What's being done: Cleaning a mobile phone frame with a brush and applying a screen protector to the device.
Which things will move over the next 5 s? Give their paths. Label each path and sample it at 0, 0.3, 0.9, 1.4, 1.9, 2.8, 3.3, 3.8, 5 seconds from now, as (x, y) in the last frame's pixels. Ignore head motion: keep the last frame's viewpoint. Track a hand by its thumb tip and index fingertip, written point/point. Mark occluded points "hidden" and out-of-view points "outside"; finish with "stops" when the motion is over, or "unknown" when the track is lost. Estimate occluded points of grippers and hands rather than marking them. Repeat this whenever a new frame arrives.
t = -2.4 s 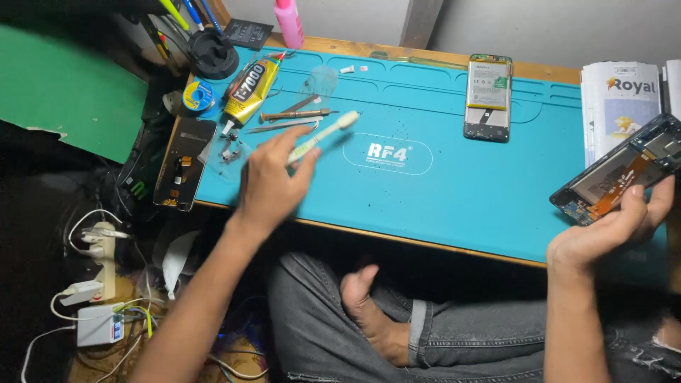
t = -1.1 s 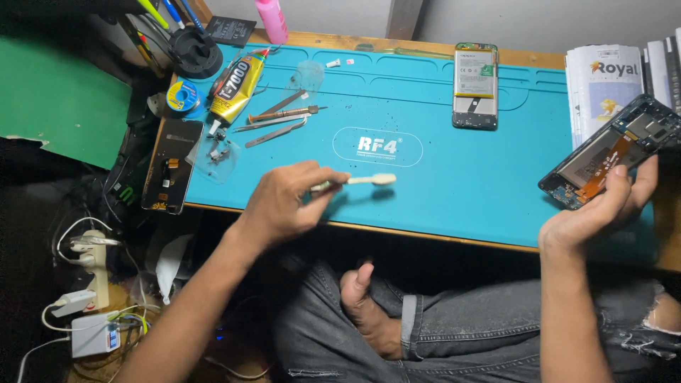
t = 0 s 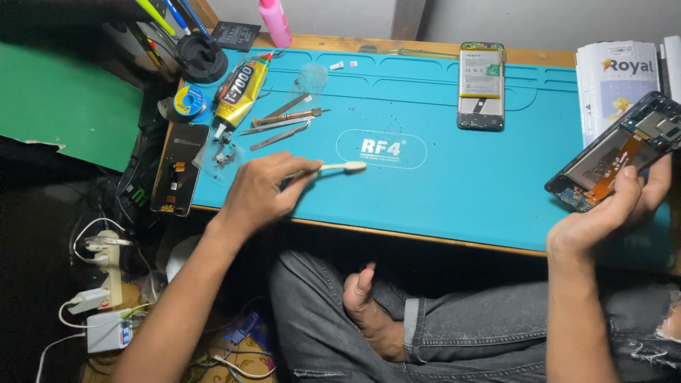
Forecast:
green and white toothbrush: (314, 171) (327, 170) (318, 169) (299, 164) (289, 157) (363, 145) (375, 142) (364, 136) (336, 141)
opened phone frame with blue circuit boards: (617, 152) (623, 154) (620, 153) (616, 153) (611, 154) (618, 149) (608, 151) (607, 152) (601, 152)
orange flex cable: (616, 168) (619, 170) (619, 168) (616, 168) (616, 164) (615, 163) (605, 162) (612, 152) (600, 158)
left hand: (313, 178)/(320, 166) (333, 178)/(341, 167) (318, 175)/(324, 167) (300, 172)/(306, 162) (279, 168)/(290, 153) (353, 161)/(362, 140) (370, 159)/(374, 139) (360, 150)/(364, 136) (330, 149)/(339, 138)
right hand: (629, 176)/(664, 147) (629, 176)/(665, 143) (630, 175)/(664, 145) (630, 177)/(665, 146) (626, 177)/(653, 148) (619, 174)/(656, 144) (606, 174)/(646, 148) (610, 167)/(648, 152) (602, 171)/(640, 149)

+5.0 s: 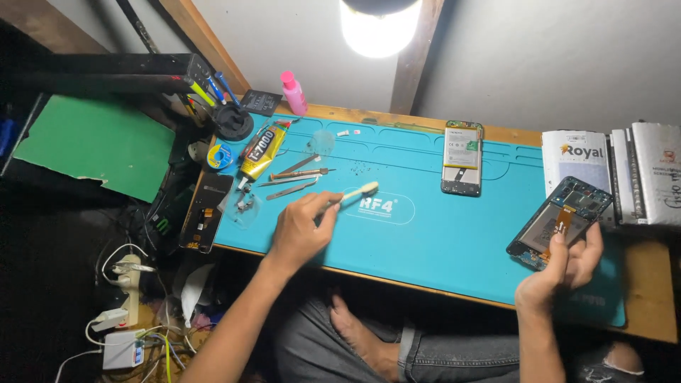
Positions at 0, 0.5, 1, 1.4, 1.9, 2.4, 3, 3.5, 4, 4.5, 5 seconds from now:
green and white toothbrush: (339, 201) (351, 197) (357, 208) (336, 208) (335, 214) (307, 204) (298, 198) stops
opened phone frame with blue circuit boards: (560, 223) (561, 222) (559, 222) (561, 221) (561, 222) (560, 221) (510, 217) (423, 227) (430, 220) (445, 209) (445, 213)
orange flex cable: (560, 229) (560, 227) (559, 226) (562, 227) (561, 227) (561, 226) (512, 221) (423, 231) (427, 229) (441, 212) (441, 219)
left hand: (333, 209)/(342, 199) (348, 207)/(355, 195) (353, 219)/(360, 205) (328, 219)/(335, 205) (330, 224)/(335, 210) (301, 208)/(307, 198) (359, 224)/(360, 213) (406, 224)/(402, 197) (409, 216)/(406, 201) (433, 208)/(433, 199) (438, 206)/(438, 203)
right hand: (560, 241)/(592, 224) (559, 241)/(593, 224) (558, 240)/(591, 222) (560, 240)/(592, 222) (559, 239)/(592, 222) (561, 239)/(592, 222) (508, 232)/(545, 210) (432, 236)/(447, 204) (433, 235)/(453, 205) (438, 236)/(464, 215) (435, 237)/(461, 216)

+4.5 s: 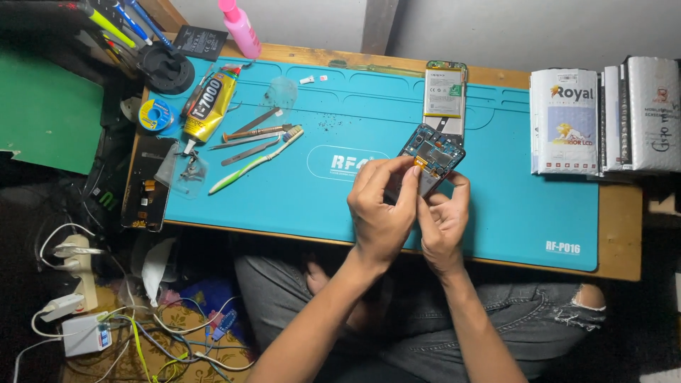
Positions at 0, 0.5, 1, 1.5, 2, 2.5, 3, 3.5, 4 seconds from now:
opened phone frame with blue circuit boards: (425, 167) (425, 172) (409, 180) (405, 181) stops
orange flex cable: (419, 170) (420, 178) (409, 190) (404, 188) stops
left hand: (413, 169)/(412, 157) (418, 166)/(417, 162) (395, 209)/(395, 203) (399, 212)/(406, 214) (398, 217)/(399, 216) (403, 224)/(399, 215) (399, 224)/(398, 214) (401, 216)/(403, 215) (400, 209)/(400, 209)
right hand: (417, 196)/(445, 172) (413, 198)/(441, 174) (425, 193)/(429, 163) (425, 194)/(427, 162) (419, 194)/(421, 162) (414, 195)/(418, 162) (414, 197)/(418, 163) (416, 194)/(421, 160) (421, 196)/(425, 163)

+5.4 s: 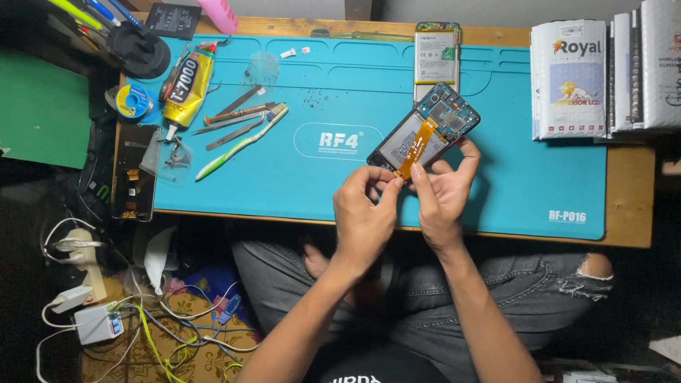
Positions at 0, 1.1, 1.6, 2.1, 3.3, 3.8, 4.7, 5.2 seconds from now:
opened phone frame with blue circuit boards: (422, 135) (414, 138) (407, 147) (411, 143) (396, 162) (350, 161) (330, 170) (333, 172)
orange flex cable: (416, 148) (409, 154) (402, 162) (406, 149) (405, 170) (390, 175) (450, 53) (591, 66)
left hand: (400, 179)/(394, 180) (397, 189)/(392, 183) (392, 145)/(389, 141) (403, 132)/(399, 129) (388, 165)/(384, 151) (339, 168)/(341, 153) (315, 175)/(323, 161) (317, 176)/(325, 162)
right hand: (413, 162)/(456, 133) (419, 176)/(447, 136) (409, 171)/(436, 133) (407, 172)/(438, 137) (405, 171)/(420, 133) (391, 185)/(393, 181) (449, 60)/(454, 59) (590, 72)/(595, 65)

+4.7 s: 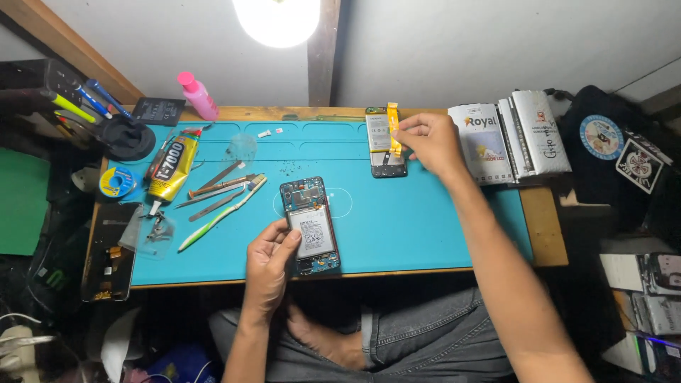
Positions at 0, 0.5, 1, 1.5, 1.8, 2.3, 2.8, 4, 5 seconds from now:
opened phone frame with blue circuit boards: (310, 227) (312, 228) (312, 226) (341, 217) (351, 209) (357, 198) stops
orange flex cable: (394, 129) (491, 133) (480, 137) stops
metal tweezers: (216, 204) (216, 204) (216, 204) (216, 204) (216, 204) (216, 204) (216, 204) (330, 260) (336, 256)
left hand: (297, 232)/(302, 219) (299, 232)/(305, 220) (300, 231)/(304, 220) (334, 227)/(324, 203) (340, 237)/(327, 205) (347, 242)/(340, 223) (253, 209)/(254, 200) (338, 248)/(335, 239) (346, 244)/(349, 238)
right hand: (394, 133)/(397, 132) (492, 137)/(494, 132) (491, 133)/(492, 120) (358, 217)/(350, 203) (366, 209)/(359, 197) (373, 204)/(367, 191) (376, 206)/(375, 190) stops

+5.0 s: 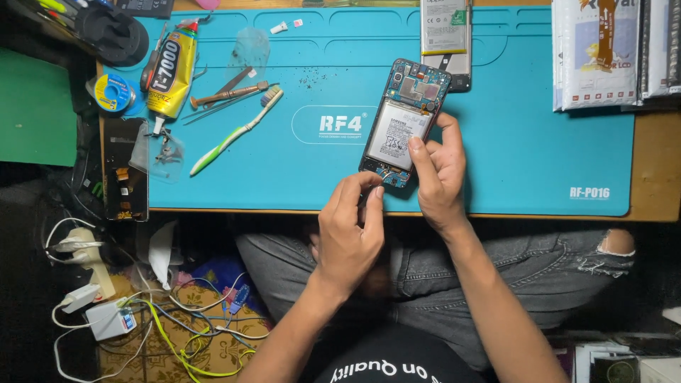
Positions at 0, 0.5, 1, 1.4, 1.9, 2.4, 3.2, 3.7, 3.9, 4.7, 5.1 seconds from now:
left hand: (377, 186)/(381, 179) (376, 184)/(380, 179) (374, 182)/(377, 177) (375, 183)/(378, 177) (376, 183)/(378, 175) (377, 184)/(377, 174) (379, 190)/(382, 184) (375, 186)/(379, 180) (375, 188)/(375, 184) (381, 194)/(388, 193) (391, 195)/(392, 176)
right hand: (418, 139)/(425, 115) (418, 141)/(424, 116) (413, 139)/(419, 113) (409, 140)/(415, 113) (409, 138)/(415, 111) (407, 137)/(414, 109) (408, 141)/(409, 116) stops

